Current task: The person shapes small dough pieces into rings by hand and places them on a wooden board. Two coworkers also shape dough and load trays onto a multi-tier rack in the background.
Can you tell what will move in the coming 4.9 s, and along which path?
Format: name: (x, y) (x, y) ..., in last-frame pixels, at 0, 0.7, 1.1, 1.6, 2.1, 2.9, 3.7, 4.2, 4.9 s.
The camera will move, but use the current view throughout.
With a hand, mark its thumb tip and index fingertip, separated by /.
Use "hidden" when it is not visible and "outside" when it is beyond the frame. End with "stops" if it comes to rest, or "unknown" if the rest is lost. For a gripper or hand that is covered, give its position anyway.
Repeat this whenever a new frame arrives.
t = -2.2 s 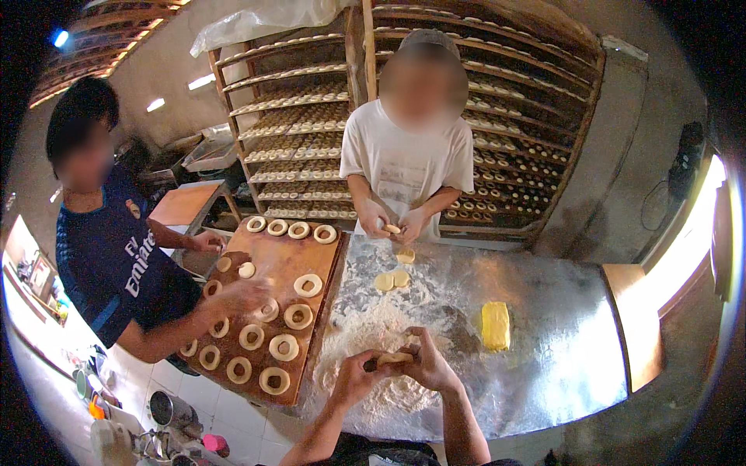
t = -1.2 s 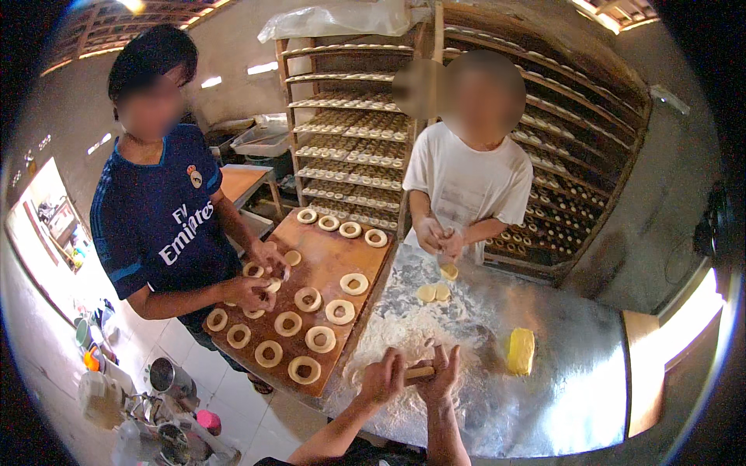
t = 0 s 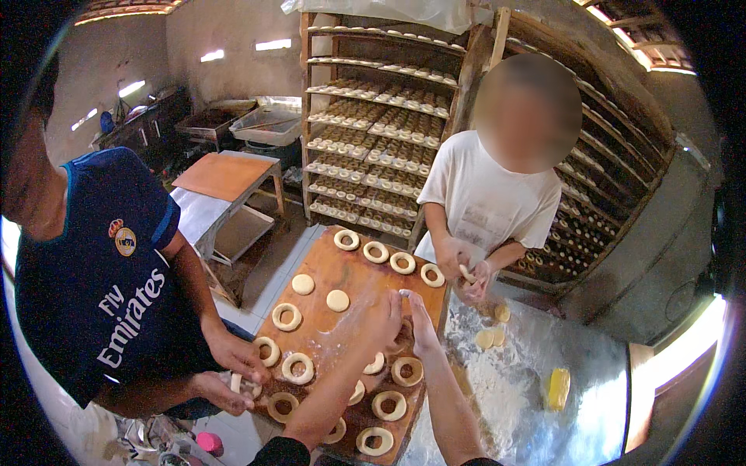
dough ring: (404, 296) (386, 324) (377, 328) stops
dough ring: (497, 336) (497, 336) (497, 336) (488, 336) (528, 409) (529, 435) (464, 413) (420, 370) (382, 295)
left hand: (402, 303)/(394, 296) (370, 322)/(358, 301) (412, 349)/(410, 334) (467, 398)/(469, 388) (519, 412)/(506, 406) (514, 427)/(510, 409) (456, 403)/(449, 401) (422, 370)/(418, 366) (369, 283)/(368, 290)
right hand: (412, 297)/(403, 291) (388, 329)/(410, 308) (499, 373)/(498, 376) (477, 339)/(486, 336) (515, 410)/(508, 404) (542, 407)/(524, 402) (512, 400)/(489, 408) (462, 368)/(435, 354) (389, 288)/(384, 285)

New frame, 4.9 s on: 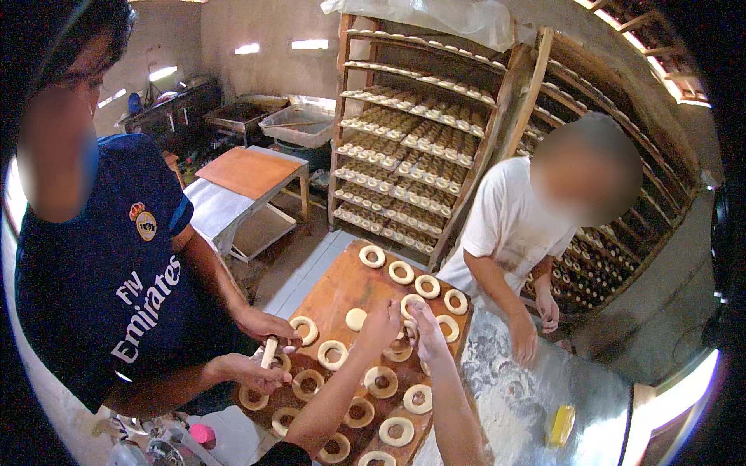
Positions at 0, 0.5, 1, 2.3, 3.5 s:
dough ring: (408, 315) (382, 298) (373, 298) (482, 398) (482, 398)
left hand: (396, 302)/(394, 308) (374, 302)/(370, 297) (386, 356)/(386, 342) outside outside/(347, 455)
right hand: (414, 308)/(409, 304) (388, 298)/(406, 272) (366, 310)/(370, 297) outside outside

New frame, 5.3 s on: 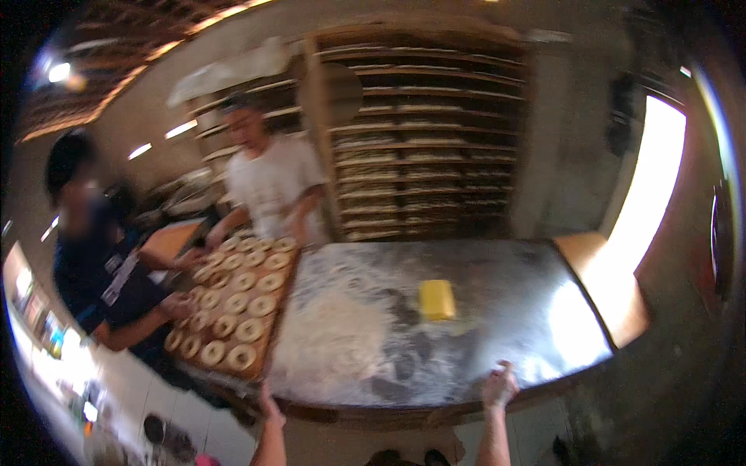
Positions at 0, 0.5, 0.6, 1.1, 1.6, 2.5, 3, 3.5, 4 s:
round dough piece: hidden hidden hidden hidden (232, 335) (234, 337) (233, 332) (319, 327) (327, 334)
round dough piece: hidden hidden hidden (261, 338) (261, 338) (262, 340) (276, 350) (309, 354) hidden
round dough piece: hidden hidden hidden (220, 354) (230, 358) (322, 360) (333, 352) (344, 344) (354, 336)
round dough piece: hidden hidden hidden (249, 360) (245, 368) (347, 347) stops
left hand: (264, 383)/(274, 380) (270, 385)/(274, 392) (270, 386)/(271, 396) (221, 383)/(217, 384) (232, 363)/(228, 358) (231, 345)/(221, 333) (236, 342)/(237, 335) (315, 331)/(319, 325) (326, 342)/(325, 324)
right hand: (503, 367)/(501, 365) (506, 372)/(507, 365) (504, 371)/(505, 365) (301, 380)/(301, 378) (243, 374)/(250, 363) (276, 354)/(275, 336) (288, 351)/(291, 340) (372, 329)/(372, 317) (361, 333)/(367, 322)

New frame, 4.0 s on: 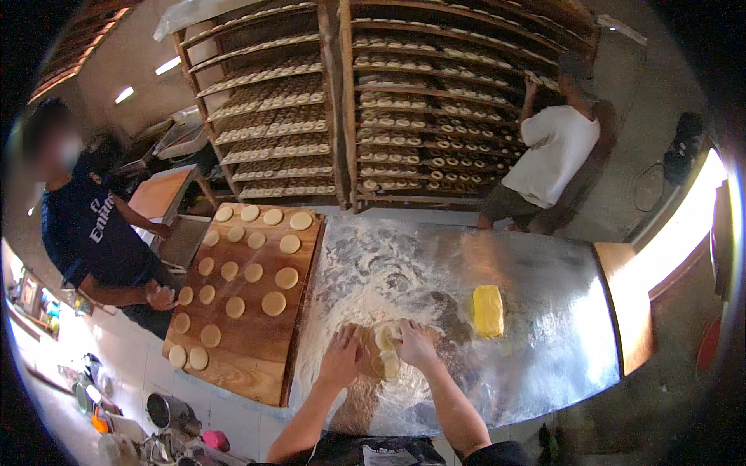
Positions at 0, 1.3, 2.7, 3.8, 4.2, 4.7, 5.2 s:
round dough piece: (359, 341) (347, 342) (378, 341) (313, 376) (327, 386) (350, 405) (374, 404)
round dough piece: (387, 338) (379, 321) hidden hidden (343, 344) stops
left hand: (358, 351)/(357, 329) (342, 344)/(338, 332) (375, 349)/(371, 344) (312, 379)/(310, 368) (319, 379)/(316, 367) (335, 401)/(328, 385) (374, 400)/(371, 388)
right hand: (398, 339)/(405, 325) (387, 335)/(392, 317) (380, 348)/(377, 321) (315, 387)/(314, 362) (321, 401)/(325, 376) (368, 403)/(364, 391) (374, 415)/(376, 403)

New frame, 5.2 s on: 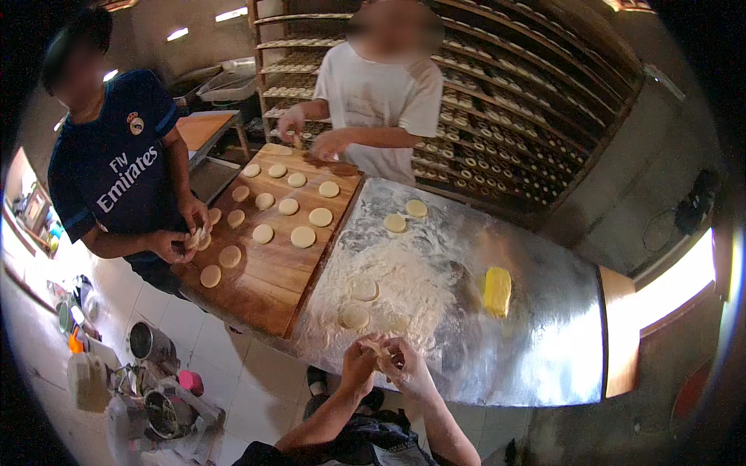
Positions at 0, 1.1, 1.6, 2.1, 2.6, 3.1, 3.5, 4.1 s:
round dough piece: (379, 352) (344, 353) (327, 337) (322, 341) (298, 328) (296, 317) (279, 319) (289, 314)
left hand: (379, 349)/(377, 338) (307, 337)/(319, 331) (329, 333)/(316, 330) (305, 328)/(309, 326) (278, 318)/(284, 318) (282, 302)/(290, 306) (262, 313)/(269, 312) (277, 288)/(273, 283)
right hand: (381, 358)/(384, 348) (356, 343)/(356, 331) (337, 335)/(327, 327) (344, 300)/(314, 309) (301, 303)/(293, 299) (290, 300)/(289, 293) (288, 289)/(279, 291) (295, 286)/(301, 285)

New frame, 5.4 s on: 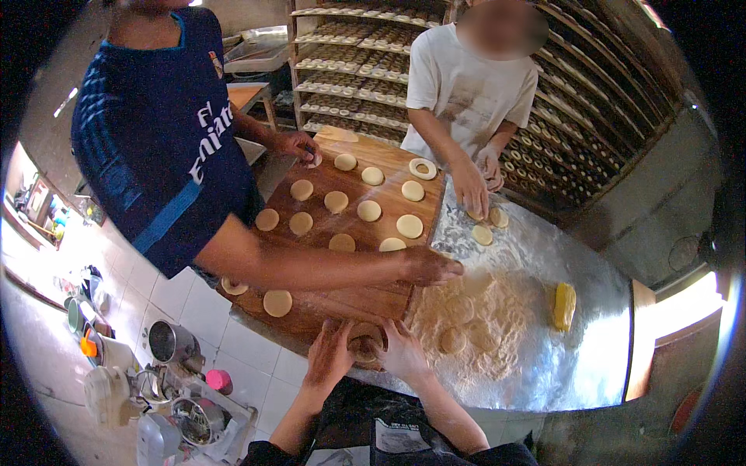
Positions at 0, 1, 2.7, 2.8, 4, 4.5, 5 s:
round dough piece: (365, 347) (366, 342) (371, 341) (371, 340) (382, 345) stops
round dough piece: (451, 341) (451, 341) (452, 342) (453, 343) (494, 364) (510, 362) (509, 355)
left hand: (351, 345)/(349, 322) (340, 337)/(343, 317) (363, 366)/(361, 348) (361, 364)/(360, 347) (493, 366)/(487, 354) (499, 365)/(502, 350) (505, 360)/(501, 349)
right hand: (376, 347)/(382, 320) (369, 347)/(373, 328) (451, 359)/(454, 344) (447, 362)/(450, 347) (491, 370)/(498, 344) (508, 360)/(521, 332) (516, 351)/(503, 343)

